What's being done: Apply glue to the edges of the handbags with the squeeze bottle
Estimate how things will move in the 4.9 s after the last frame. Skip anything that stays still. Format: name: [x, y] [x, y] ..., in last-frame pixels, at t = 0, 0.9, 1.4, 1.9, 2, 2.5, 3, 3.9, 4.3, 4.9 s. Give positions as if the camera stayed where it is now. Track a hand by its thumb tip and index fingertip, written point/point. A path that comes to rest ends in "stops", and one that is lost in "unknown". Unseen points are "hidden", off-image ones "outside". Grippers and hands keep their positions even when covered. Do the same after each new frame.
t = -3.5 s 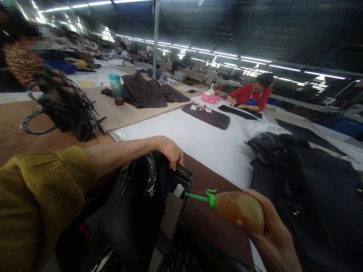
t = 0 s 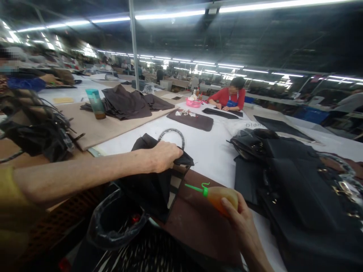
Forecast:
amber glue squeeze bottle with green nozzle: [221, 199] [212, 195] [207, 193] [207, 190] [208, 193] [207, 197] [206, 197] [206, 208] [205, 216] [204, 230]
black handbag with beige side panels and wrapped handles: [152, 184] [153, 183] [151, 190] [148, 193] [148, 194] [146, 198] [145, 201] [145, 203] stops
left hand: [172, 165]/[175, 160] [173, 163]/[173, 161] [171, 168]/[170, 166] [169, 172]/[169, 169] [169, 173]/[168, 171] [167, 176]/[167, 174] [167, 178]/[167, 176] [166, 181]/[166, 179] stops

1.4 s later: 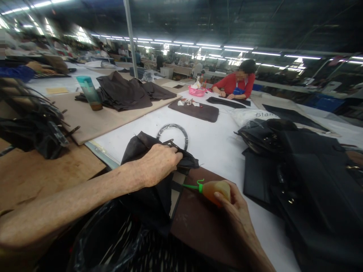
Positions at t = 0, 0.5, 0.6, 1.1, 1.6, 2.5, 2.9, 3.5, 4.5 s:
amber glue squeeze bottle with green nozzle: [216, 192] [215, 188] [216, 191] [215, 197] [214, 196] [214, 208] [214, 218] [213, 234] [218, 253]
black handbag with beige side panels and wrapped handles: [152, 191] [149, 195] [149, 196] [147, 201] [145, 203] stops
left hand: [175, 166]/[174, 163] [173, 170]/[172, 167] [172, 171]/[172, 169] [171, 175]/[170, 172] [170, 177]/[170, 175] [169, 181]/[169, 178] stops
right hand: [217, 190]/[220, 182] [217, 187]/[219, 179] [218, 188]/[218, 183] [218, 194]/[218, 188] [216, 194]/[219, 188] [216, 204]/[217, 198] [215, 213]/[216, 205] [216, 231]/[216, 217] [222, 243]/[215, 243]

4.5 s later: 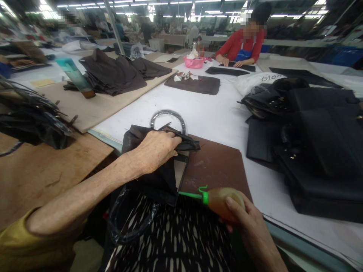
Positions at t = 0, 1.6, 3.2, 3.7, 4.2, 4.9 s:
amber glue squeeze bottle with green nozzle: [223, 202] hidden [226, 85] [226, 94] [267, 96] [250, 111]
black handbag with beige side panels and wrapped handles: [154, 174] [161, 145] [186, 162] [173, 156] [183, 162] [184, 166]
left hand: [175, 151]/[173, 147] [180, 126]/[180, 123] [181, 181]/[181, 179] [157, 162]/[170, 163] [188, 163]/[183, 165] [179, 145]/[171, 137]

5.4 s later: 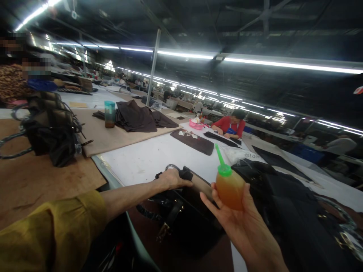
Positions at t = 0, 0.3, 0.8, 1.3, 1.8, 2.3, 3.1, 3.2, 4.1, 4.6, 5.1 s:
amber glue squeeze bottle with green nozzle: [230, 187] [234, 188] [253, 197] [252, 236] [232, 232] [227, 240] [226, 237] [224, 241] [224, 234] [222, 243] [219, 258]
black handbag with beige side panels and wrapped handles: [187, 213] [188, 211] [189, 201] [129, 240] [127, 251] [127, 250] [126, 249] [128, 247] [125, 246] [125, 246] [127, 244]
left hand: [195, 185]/[178, 182] [185, 185]/[181, 184] [189, 163]/[188, 165] [176, 197]/[173, 194] [169, 213]/[167, 208] [169, 215]/[165, 208] [169, 215]/[164, 207] [170, 214]/[165, 206] [171, 208]/[169, 206] stops
right hand: [247, 182]/[228, 178] [250, 183]/[232, 178] [268, 190]/[245, 184] [258, 238]/[252, 220] [233, 237]/[242, 216] [229, 247]/[234, 224] [226, 246]/[235, 225] [227, 247]/[232, 226] [223, 238]/[231, 220] [222, 246]/[229, 226] [218, 263]/[224, 239]

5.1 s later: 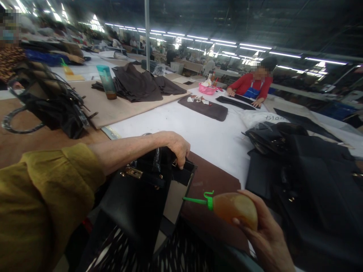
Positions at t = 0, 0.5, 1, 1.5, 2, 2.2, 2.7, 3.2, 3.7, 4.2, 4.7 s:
amber glue squeeze bottle with green nozzle: [233, 209] [227, 222] [238, 210] [233, 223] [227, 226] [227, 230] [241, 197] [221, 178] [223, 182] [219, 185] [217, 191]
black handbag with beige side panels and wrapped handles: [145, 198] [146, 198] [148, 196] [149, 196] [152, 193] [152, 191] [170, 157] [168, 162] [166, 166] [158, 175] [149, 187]
left hand: [182, 170]/[180, 168] [181, 170]/[179, 168] [183, 169]/[181, 168] [183, 168]/[181, 166] [183, 168]/[181, 165] [184, 166]/[181, 164] [191, 149]/[196, 142] unknown
right hand: [232, 214]/[239, 195] [228, 224]/[233, 206] [237, 213]/[245, 196] [229, 228]/[239, 207] [227, 230]/[235, 212] [228, 231]/[234, 212] [243, 198]/[248, 187] [224, 180]/[228, 169] [223, 185]/[228, 173] [221, 184]/[224, 177] [219, 189]/[222, 182]

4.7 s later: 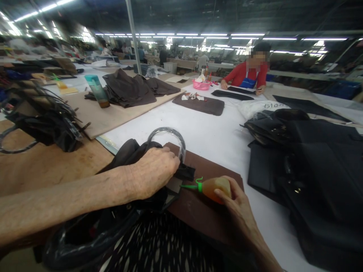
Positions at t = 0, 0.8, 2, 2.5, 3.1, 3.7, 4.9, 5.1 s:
amber glue squeeze bottle with green nozzle: [216, 190] [214, 201] [212, 201] [214, 207] [212, 205] [213, 220] [213, 239] [213, 235]
black handbag with beige side panels and wrapped handles: [139, 195] [137, 208] [134, 213] [133, 213] [132, 213] [133, 213] [131, 217] [130, 216]
left hand: [169, 171]/[169, 171] [160, 188]/[165, 184] [159, 194]/[165, 190] [159, 196]/[163, 193] [159, 196]/[164, 192] [158, 195]/[163, 192] [158, 192]/[162, 191] [159, 192]/[162, 191]
right hand: [217, 187]/[220, 179] [216, 197]/[218, 191] [212, 198]/[219, 190] [215, 202]/[216, 196] [212, 200]/[217, 196] [213, 212]/[213, 204] [216, 229]/[208, 226] [217, 225]/[209, 224]

